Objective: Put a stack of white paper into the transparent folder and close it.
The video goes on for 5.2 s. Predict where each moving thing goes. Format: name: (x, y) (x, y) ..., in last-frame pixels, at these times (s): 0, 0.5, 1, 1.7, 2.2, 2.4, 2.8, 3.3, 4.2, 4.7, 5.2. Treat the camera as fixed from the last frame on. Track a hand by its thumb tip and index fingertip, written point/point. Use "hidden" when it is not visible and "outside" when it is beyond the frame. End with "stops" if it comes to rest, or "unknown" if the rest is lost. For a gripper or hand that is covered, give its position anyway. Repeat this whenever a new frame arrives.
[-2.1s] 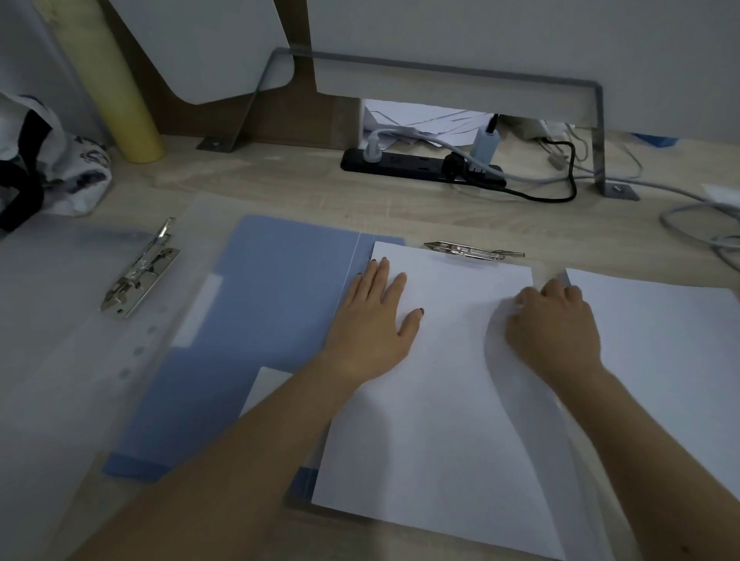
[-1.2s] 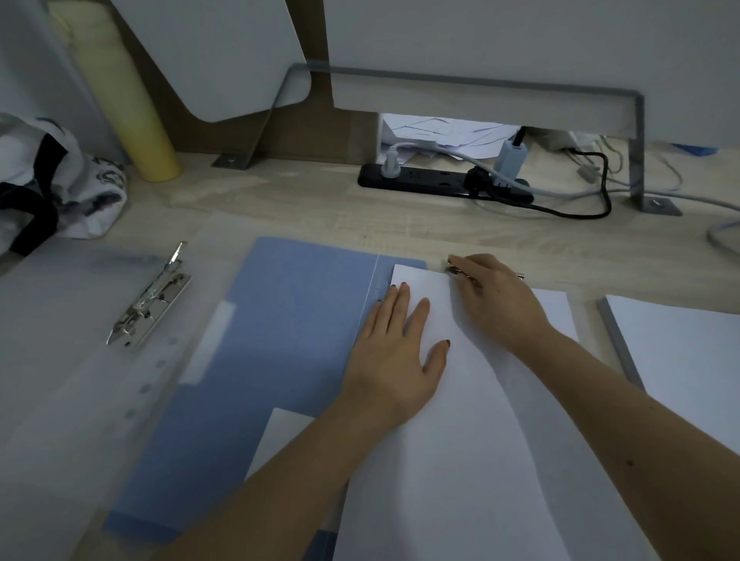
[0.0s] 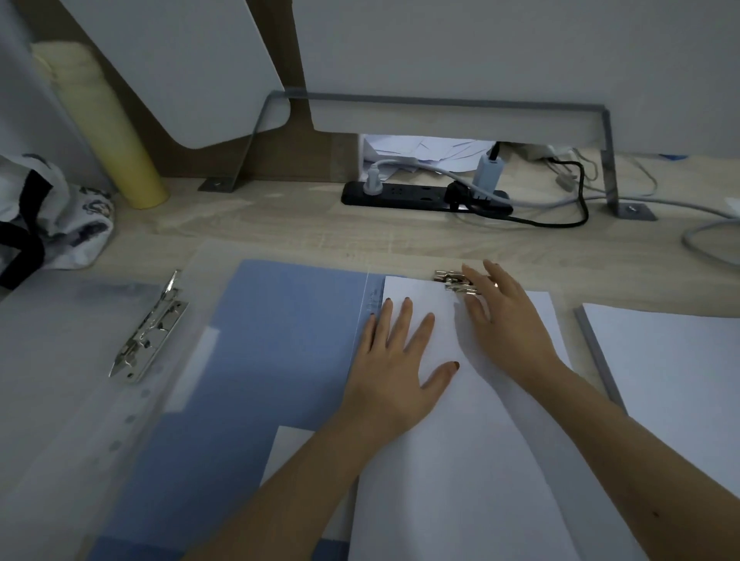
thin stack of white paper: hidden hidden hidden hidden hidden hidden outside outside outside outside (530, 354)
left hand: (456, 363)/(433, 301) (652, 398)/(629, 370) (672, 415)/(680, 406) (718, 454)/(714, 389) (725, 459)/outside (717, 457)/(734, 400) (725, 421)/(696, 386) (696, 413)/(688, 386) (682, 404)/(645, 343) (675, 428)/(651, 399) (428, 320)/(439, 305)
right hand: (470, 294)/(465, 263) (694, 382)/(663, 368) (669, 391)/(662, 389) (702, 392)/(673, 388) (693, 391)/(676, 392) (695, 391)/(674, 390) (688, 394)/(661, 389) (692, 391)/(661, 388) (696, 394)/(688, 416) (715, 382)/(684, 365) (637, 366)/(603, 335)

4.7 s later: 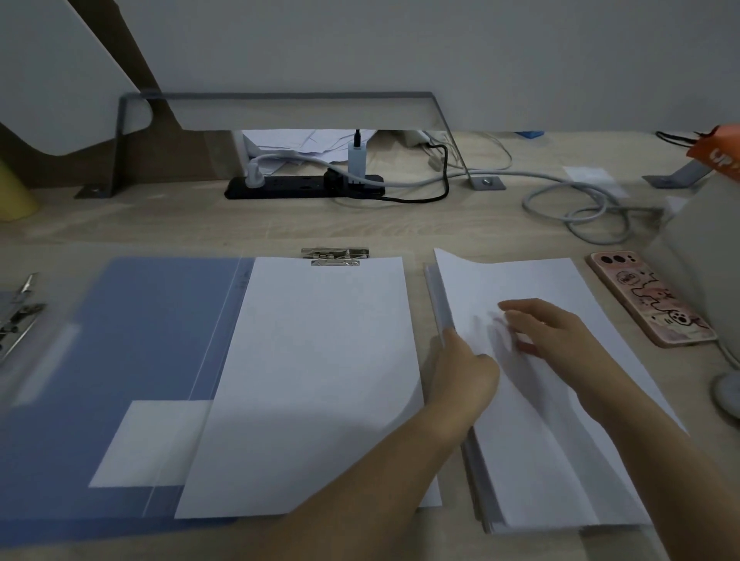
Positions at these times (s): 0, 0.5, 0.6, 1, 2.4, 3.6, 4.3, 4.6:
transparent clip folder: (197, 372) (197, 372) (197, 372) (197, 372) (229, 375) stops
thin stack of white paper: (538, 376) (323, 296) (267, 304) (127, 368) (92, 375) stops
left hand: (480, 346)/(471, 327) (235, 279)/(248, 265) (173, 290)/(185, 277) outside outside outside outside outside
right hand: (506, 303)/(492, 295) (399, 291)/(378, 271) (335, 301)/(316, 276) (187, 356)/(180, 338) (133, 361)/(151, 337) (143, 359)/(148, 335) (145, 360)/(147, 338) (146, 358)/(156, 331)

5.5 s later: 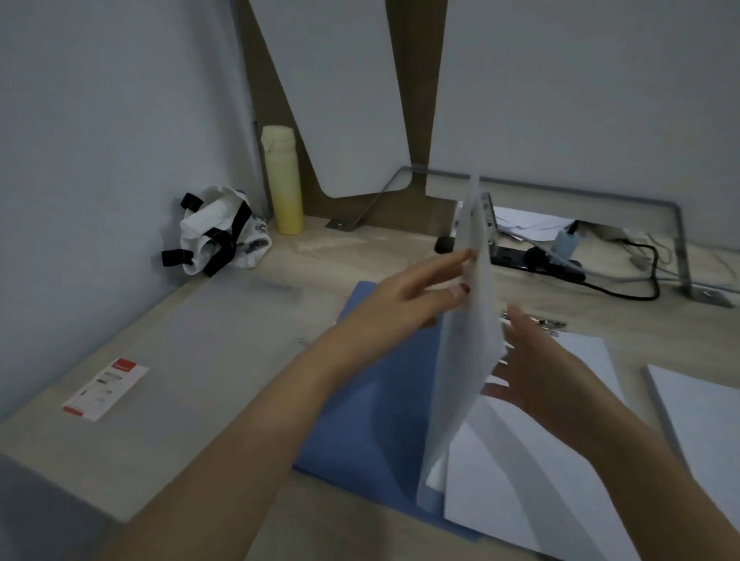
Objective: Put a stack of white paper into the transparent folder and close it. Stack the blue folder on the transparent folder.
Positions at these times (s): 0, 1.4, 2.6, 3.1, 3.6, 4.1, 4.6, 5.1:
transparent clip folder: (462, 364) (478, 411) (505, 439) (579, 429) (440, 412) hidden hidden hidden
blue folder: (382, 405) (368, 388) (425, 296) (477, 406) (448, 394) (436, 378) stops
transparent clip folder: (197, 364) (197, 364) (197, 364) (197, 364) (197, 364) (197, 364) (199, 375) (223, 365)
thin stack of white paper: (468, 335) (478, 411) (505, 446) hidden hidden hidden hidden hidden
left hand: (460, 286)/(477, 247) (342, 350)/(341, 346) (331, 265)/(349, 271) (409, 360)/(416, 346) (375, 333)/(389, 325) (253, 320)/(248, 303) (163, 341)/(121, 353) (151, 345)/(135, 387)
right hand: (503, 310)/(462, 319) (570, 392)/(572, 385) (584, 384)/(575, 376) (577, 384)/(572, 371) (518, 374)/(521, 352) (397, 333)/(402, 307) (271, 368)/(273, 361) (264, 332)/(268, 310)

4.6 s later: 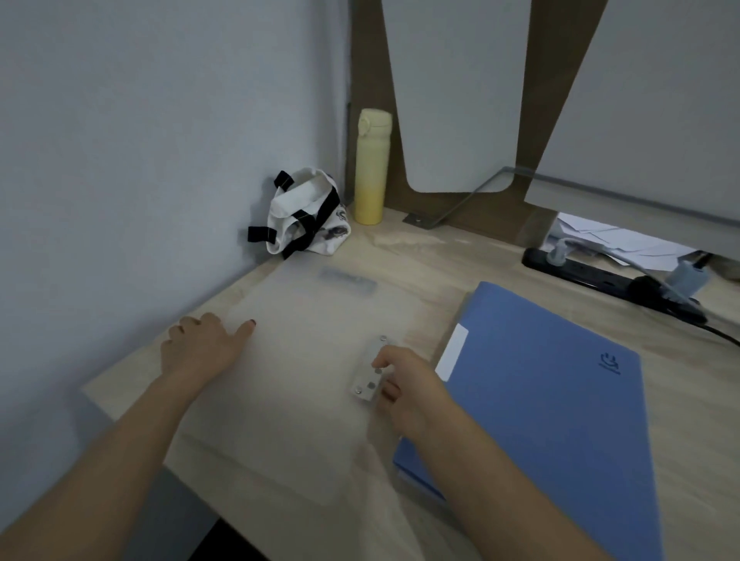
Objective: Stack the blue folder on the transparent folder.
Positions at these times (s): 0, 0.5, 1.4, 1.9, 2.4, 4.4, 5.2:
blue folder: (538, 411) (538, 411) (538, 411) (483, 393) (449, 383) (419, 374) (419, 374)
transparent clip folder: (289, 364) (322, 361) (347, 306) (637, 382) outside (524, 424) (524, 424)
left hand: (250, 320)/(209, 324) (244, 324)/(226, 364) (255, 216)/(266, 249) unknown
right hand: (365, 371)/(365, 363) (372, 335)/(374, 310) (448, 315)/(424, 299) outside/(711, 398) outside (543, 424)/(519, 370) (543, 424)/(524, 374)

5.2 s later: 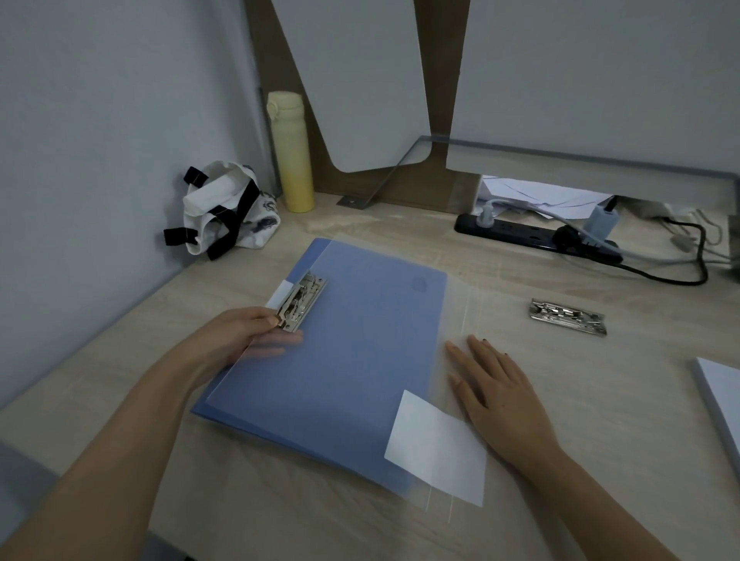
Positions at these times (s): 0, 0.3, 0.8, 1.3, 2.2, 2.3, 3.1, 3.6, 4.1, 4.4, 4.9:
left hand: (279, 322)/(294, 326) (296, 261)/(316, 287) (304, 232)/(297, 274) (284, 234)/(312, 262) (316, 249)/(322, 251) (340, 246)/(341, 233) (535, 322)/(510, 293) (540, 332)/(517, 295) (567, 338)/(553, 303) outside outside
right hand: (461, 378)/(448, 334) (461, 377)/(449, 335) (471, 378)/(452, 333) (459, 373)/(448, 340) (457, 376)/(449, 340) (464, 370)/(455, 340) (545, 317)/(539, 306) (619, 298)/(619, 289) outside outside outside

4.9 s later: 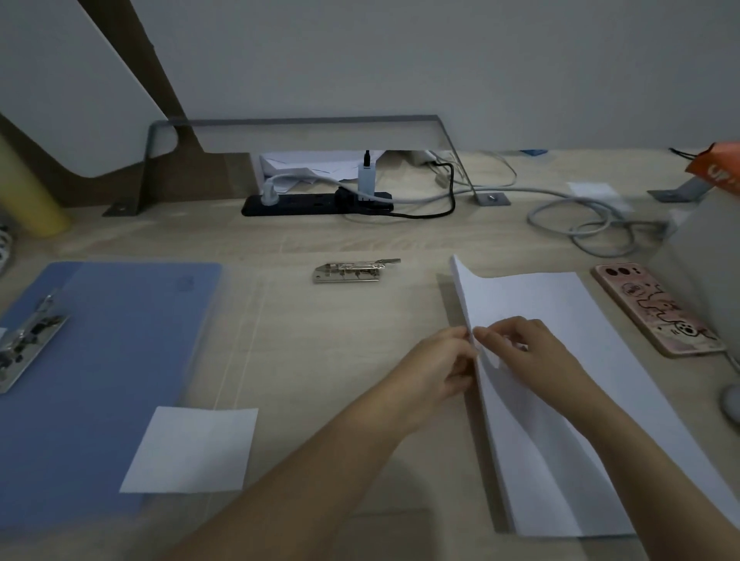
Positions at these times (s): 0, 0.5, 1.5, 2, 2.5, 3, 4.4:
thin stack of white paper: hidden hidden (559, 393) (562, 381) (563, 382) (566, 384) (547, 376)
left hand: (473, 358)/(502, 343) (501, 351)/(499, 308) (496, 358)/(500, 336) (464, 357)/(477, 354) (485, 335)/(499, 328) (503, 349)/(487, 314) (477, 354)/(482, 338)
right hand: (467, 330)/(479, 336) (491, 327)/(480, 329) (482, 338)/(477, 343) (476, 335)/(476, 334) (473, 330)/(473, 333) (496, 329)/(482, 340) (554, 305)/(548, 290)

